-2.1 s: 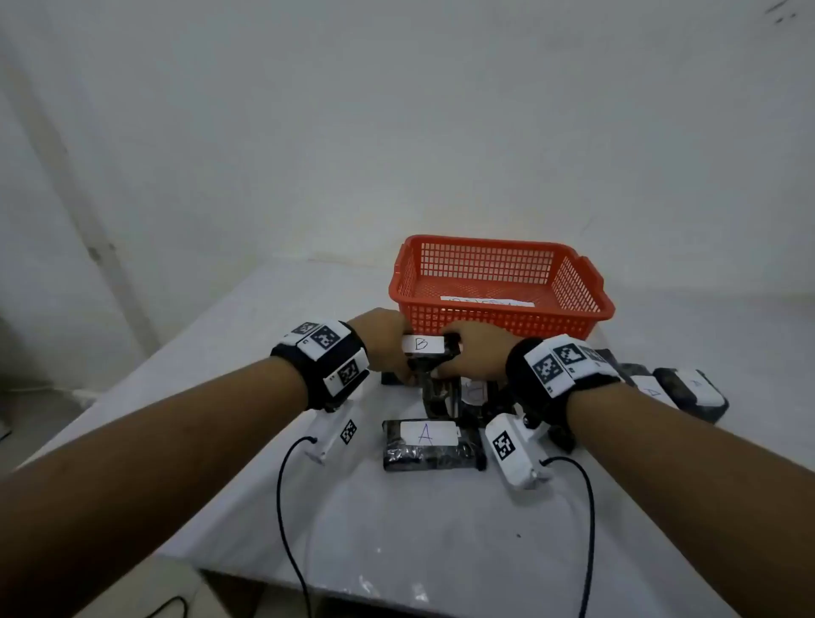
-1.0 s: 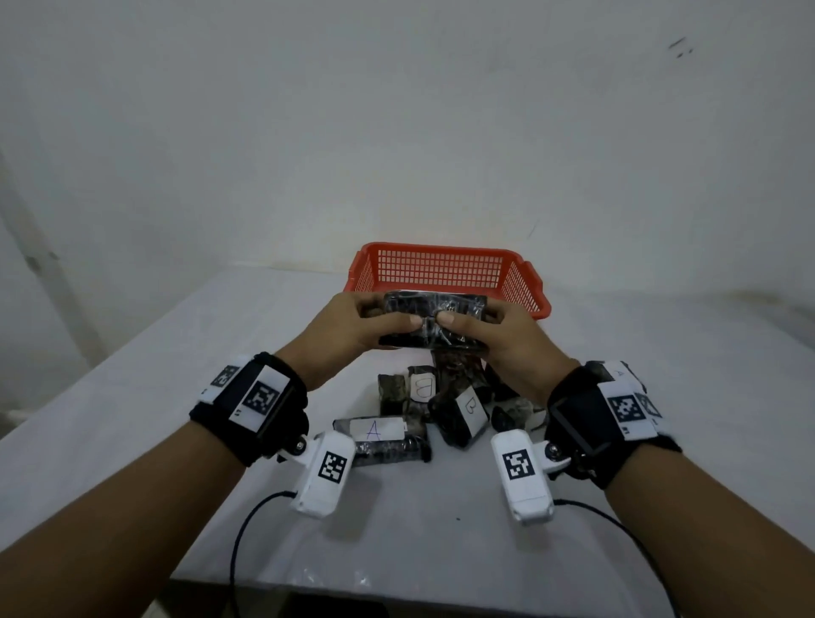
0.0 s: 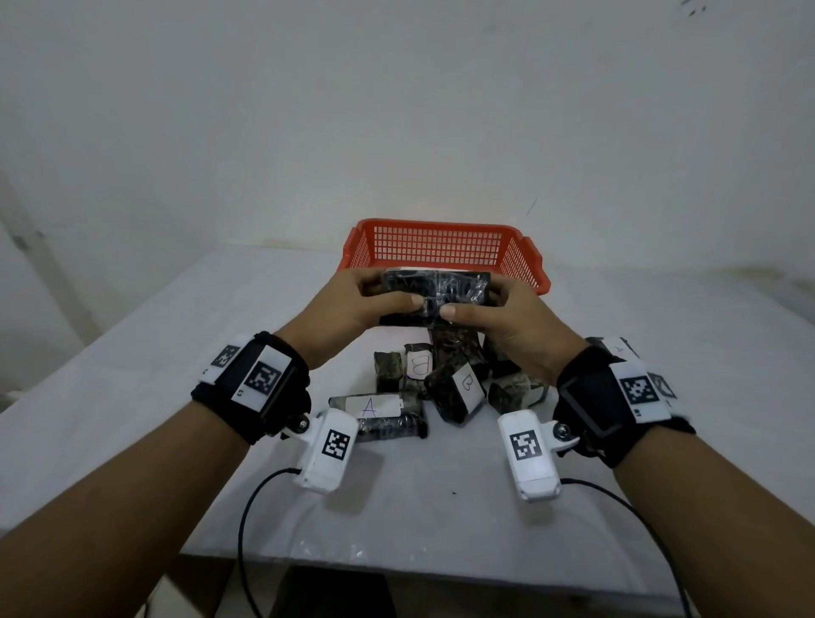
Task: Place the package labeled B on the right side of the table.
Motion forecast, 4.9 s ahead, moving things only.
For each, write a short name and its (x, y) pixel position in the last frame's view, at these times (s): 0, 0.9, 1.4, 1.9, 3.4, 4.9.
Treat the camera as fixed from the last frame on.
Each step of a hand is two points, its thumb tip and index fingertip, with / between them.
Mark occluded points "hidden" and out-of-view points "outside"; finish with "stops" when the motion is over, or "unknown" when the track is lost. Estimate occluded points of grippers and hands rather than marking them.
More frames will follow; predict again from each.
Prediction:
large black wrapped package labeled B: (436, 296) (436, 301) (435, 304) (439, 305) (451, 306) (449, 309)
left hand: (417, 302)/(424, 282) (418, 308)/(425, 287) (420, 317)/(424, 288) (420, 291)/(428, 291) (428, 307)/(430, 290) (425, 302)/(434, 303)
right hand: (442, 309)/(443, 282) (445, 313)/(444, 288) (448, 305)/(447, 291) (455, 304)/(443, 300) (464, 305)/(456, 288) (468, 302)/(460, 300)

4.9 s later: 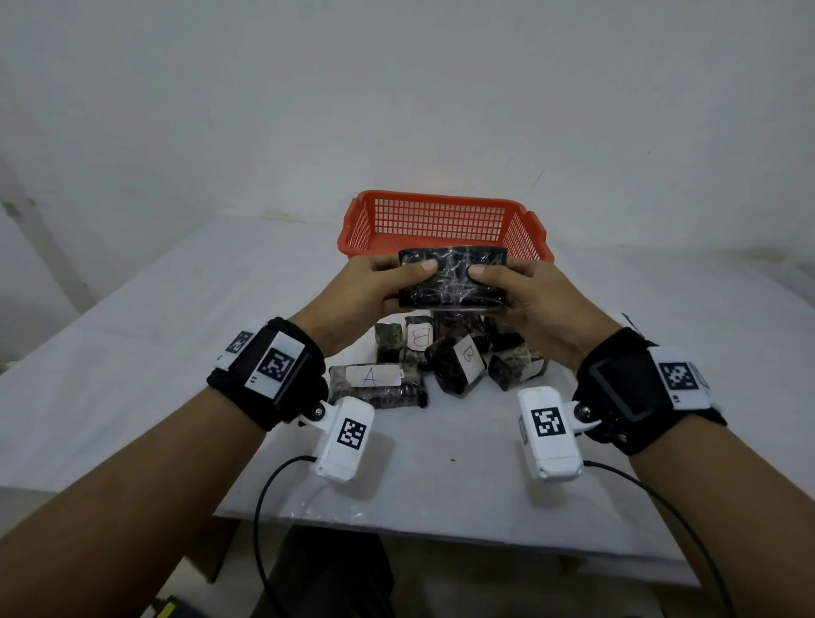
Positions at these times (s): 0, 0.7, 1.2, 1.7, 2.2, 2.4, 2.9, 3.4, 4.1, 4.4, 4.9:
large black wrapped package labeled B: (452, 278) (454, 284) (451, 281) (446, 283) (449, 283) (448, 286) (448, 289) (444, 279) (448, 293) (459, 302) (452, 295)
left hand: (427, 270)/(436, 272) (435, 290)/(439, 266) (444, 292)/(442, 266) (424, 269)/(435, 263) (422, 275)/(437, 273) (421, 279)/(429, 271) (421, 291)/(435, 274) (428, 317)/(425, 259) (442, 286)/(451, 294) (455, 294)/(465, 288) (442, 289)/(453, 286)
right hand: (471, 271)/(463, 269) (464, 286)/(462, 264) (468, 286)/(461, 279) (467, 279)/(458, 275) (477, 270)/(464, 270) (464, 290)/(457, 273) (472, 276)/(464, 267) (475, 259)/(466, 249) (451, 288)/(442, 285) (462, 279)/(446, 282) (454, 308)/(447, 285)

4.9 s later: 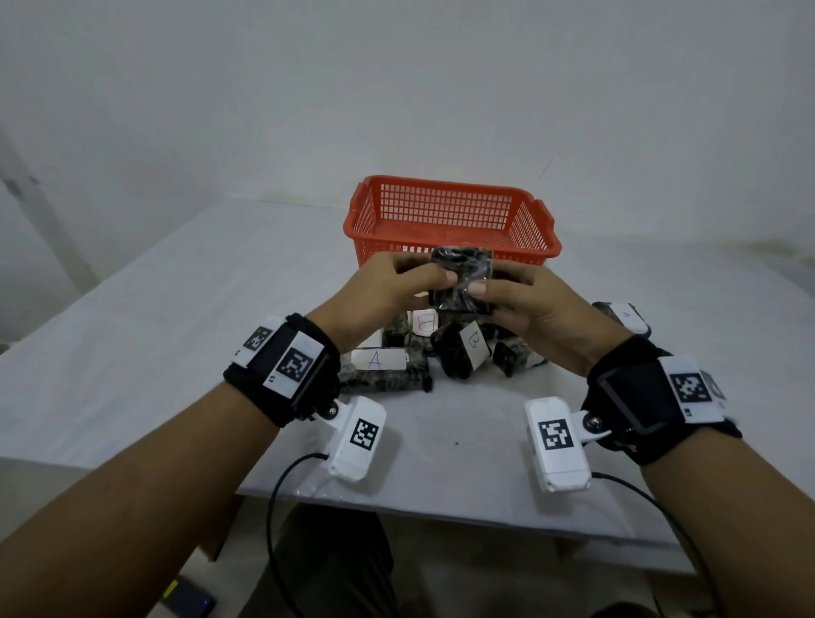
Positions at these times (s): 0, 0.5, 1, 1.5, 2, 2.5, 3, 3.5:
large black wrapped package labeled B: (461, 280) (468, 289) (469, 290) (466, 291) (482, 263) (479, 276) (470, 290) (474, 281)
left hand: (451, 274)/(462, 271) (460, 284)/(469, 266) (473, 282)/(465, 247) (473, 312)/(461, 240) (478, 282)/(461, 230) (471, 273)/(473, 261) (466, 280)/(470, 273) (470, 269)/(480, 279)
right hand: (464, 293)/(456, 270) (478, 276)/(462, 264) (477, 284)/(467, 270) (489, 266)/(472, 274) (487, 262)/(470, 259) (483, 262)/(478, 265) (477, 280)/(463, 270) (480, 278)/(467, 271)

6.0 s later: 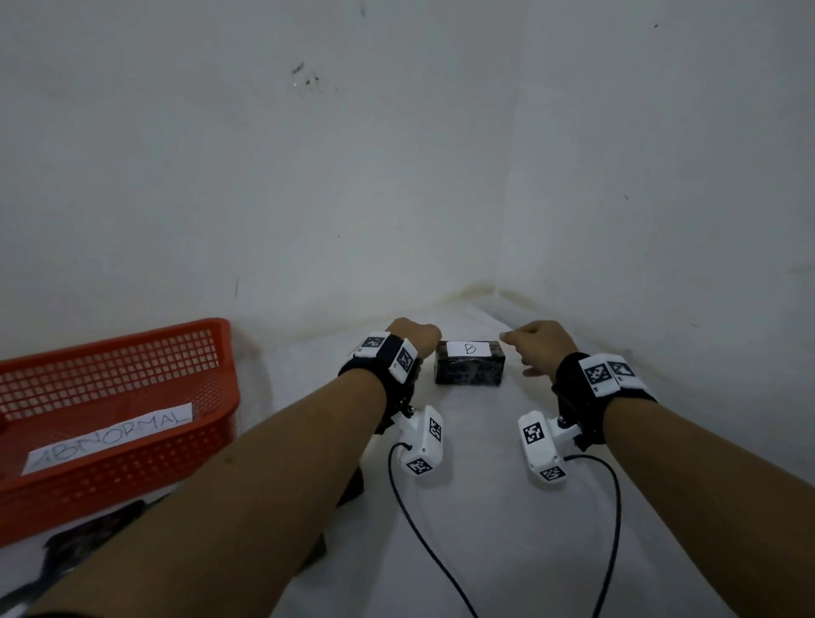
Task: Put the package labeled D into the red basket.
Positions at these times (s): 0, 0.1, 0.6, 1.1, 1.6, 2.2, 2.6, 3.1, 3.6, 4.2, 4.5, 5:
left hand: (439, 343)/(425, 348) (428, 340)/(416, 353) (249, 419)/(234, 396) outside outside/(33, 597) (34, 614)/outside outside/(21, 563) outside outside outside/(20, 571) outside/(13, 576) outside/(31, 579)
right hand: (501, 335)/(509, 347) (490, 333)/(499, 341) (241, 460)/(280, 376) outside/(59, 516) outside outside/(45, 591) outside/(16, 557) outside/(18, 566) (14, 596)/(12, 568) outside/(18, 558) (26, 593)/(11, 582) (45, 579)/(28, 568)

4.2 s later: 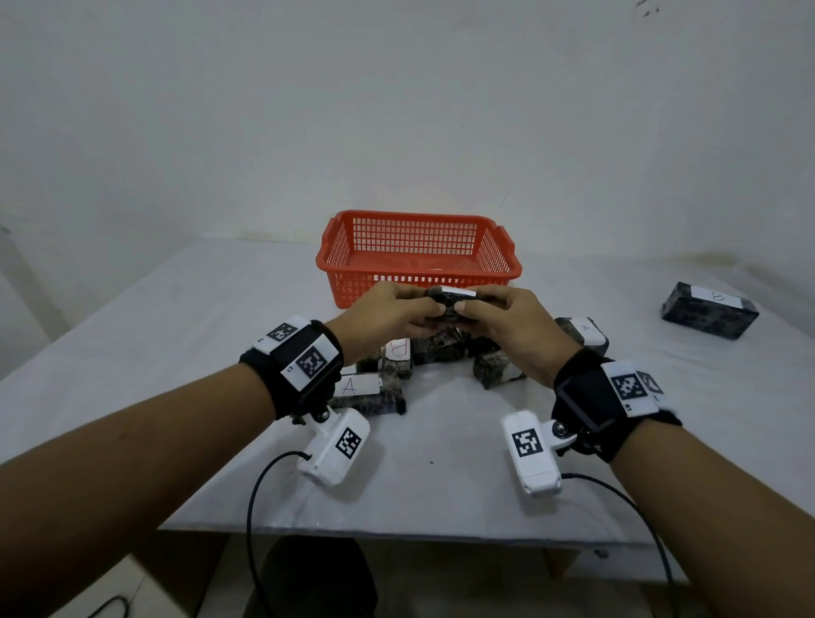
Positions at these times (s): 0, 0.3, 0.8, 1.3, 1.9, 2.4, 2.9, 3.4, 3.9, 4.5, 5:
small black wrapped package labeled B: (451, 305) (454, 306) (456, 309) (453, 312) (458, 318) (458, 317) (461, 323) (463, 323) (462, 314) (464, 304) (458, 312)
left hand: (438, 310)/(444, 305) (442, 301)/(443, 305) (445, 314)/(450, 311) (439, 316)/(446, 306) (445, 313)/(452, 303) (442, 308)/(452, 306) (446, 315)/(453, 307) (452, 328)/(456, 301) (452, 334)/(449, 294) (456, 311)/(461, 305) (446, 306)/(453, 310)
right hand: (456, 306)/(452, 296) (466, 310)/(450, 305) (472, 308)/(457, 302) (456, 316)/(450, 302) (468, 306)/(460, 307) (461, 331)/(459, 311) (466, 309)/(458, 312) (471, 317)/(462, 308) (474, 299)/(460, 306) (476, 300)/(461, 301) (467, 314)/(458, 302)

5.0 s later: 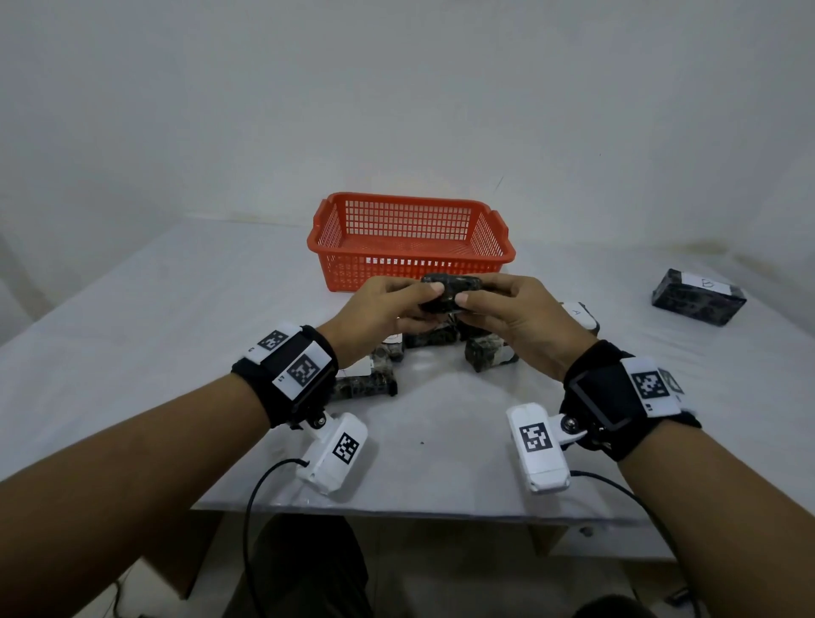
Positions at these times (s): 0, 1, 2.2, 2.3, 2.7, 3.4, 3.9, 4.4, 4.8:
small black wrapped package labeled B: (451, 293) (449, 307) (453, 317) (454, 316) (454, 313) (451, 306) (454, 313) stops
left hand: (438, 287)/(446, 293) (439, 321)/(445, 288) (432, 301)/(441, 288) (436, 302)/(442, 289) (436, 300)/(440, 289) (428, 317)/(432, 289) (438, 306)/(444, 296) (436, 307)/(447, 302) (440, 316)/(451, 304)
right hand: (460, 295)/(451, 284) (460, 290)/(453, 282) (460, 308)/(451, 305) (463, 301)/(453, 305) (458, 320)/(453, 304) (469, 298)/(451, 303) (463, 313)/(455, 298) (467, 321)/(458, 302) (476, 306)/(461, 303)

